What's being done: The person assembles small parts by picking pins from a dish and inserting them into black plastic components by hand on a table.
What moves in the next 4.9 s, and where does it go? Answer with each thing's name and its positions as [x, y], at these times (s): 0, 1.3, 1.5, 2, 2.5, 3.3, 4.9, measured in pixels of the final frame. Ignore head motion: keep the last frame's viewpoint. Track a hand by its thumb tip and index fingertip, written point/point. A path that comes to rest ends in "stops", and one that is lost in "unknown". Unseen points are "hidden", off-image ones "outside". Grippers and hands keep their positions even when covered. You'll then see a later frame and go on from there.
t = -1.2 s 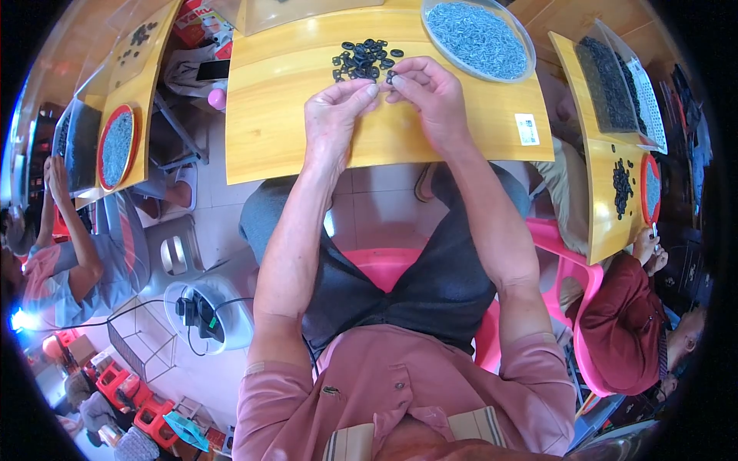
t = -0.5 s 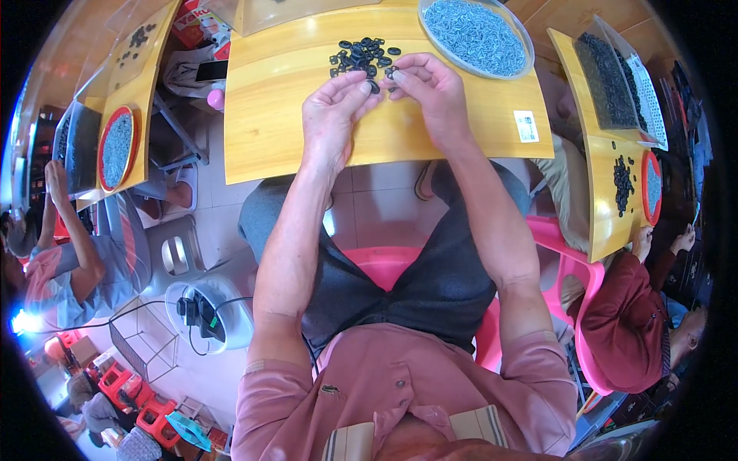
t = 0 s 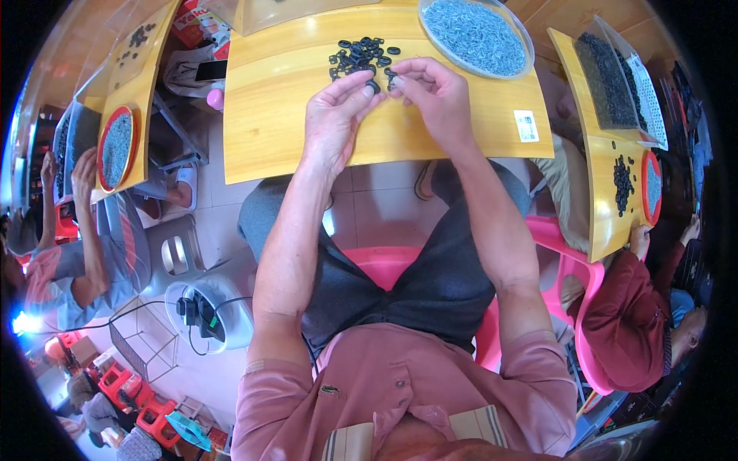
black oval plastic component: [374, 86] [374, 86] [376, 88] [371, 86] [374, 88] [383, 92] [389, 95]
left hand: [369, 89]/[368, 75] [370, 91]/[371, 75] [366, 90]/[370, 76] [362, 89]/[366, 74] [368, 90]/[371, 77] [374, 93]/[378, 81] [385, 97]/[384, 86]
right hand: [397, 79]/[393, 69] [404, 87]/[397, 76] [405, 87]/[397, 76] [404, 87]/[398, 77] [405, 87]/[399, 78] [408, 88]/[403, 78] [402, 91]/[400, 91]

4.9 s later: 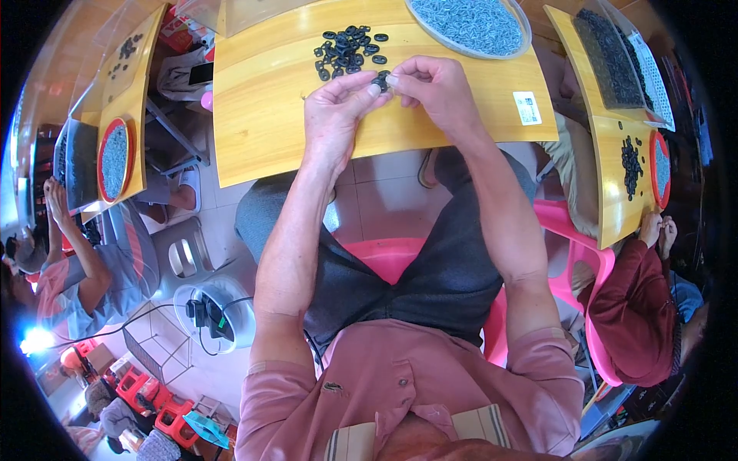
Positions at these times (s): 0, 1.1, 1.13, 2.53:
left hand: [375, 86]/[373, 75] [395, 100]/[387, 81] [395, 100]/[386, 81] [336, 66]/[334, 58]
right hand: [393, 79]/[391, 79] [392, 85]/[394, 96] [392, 85]/[396, 96] [368, 12]/[373, 17]

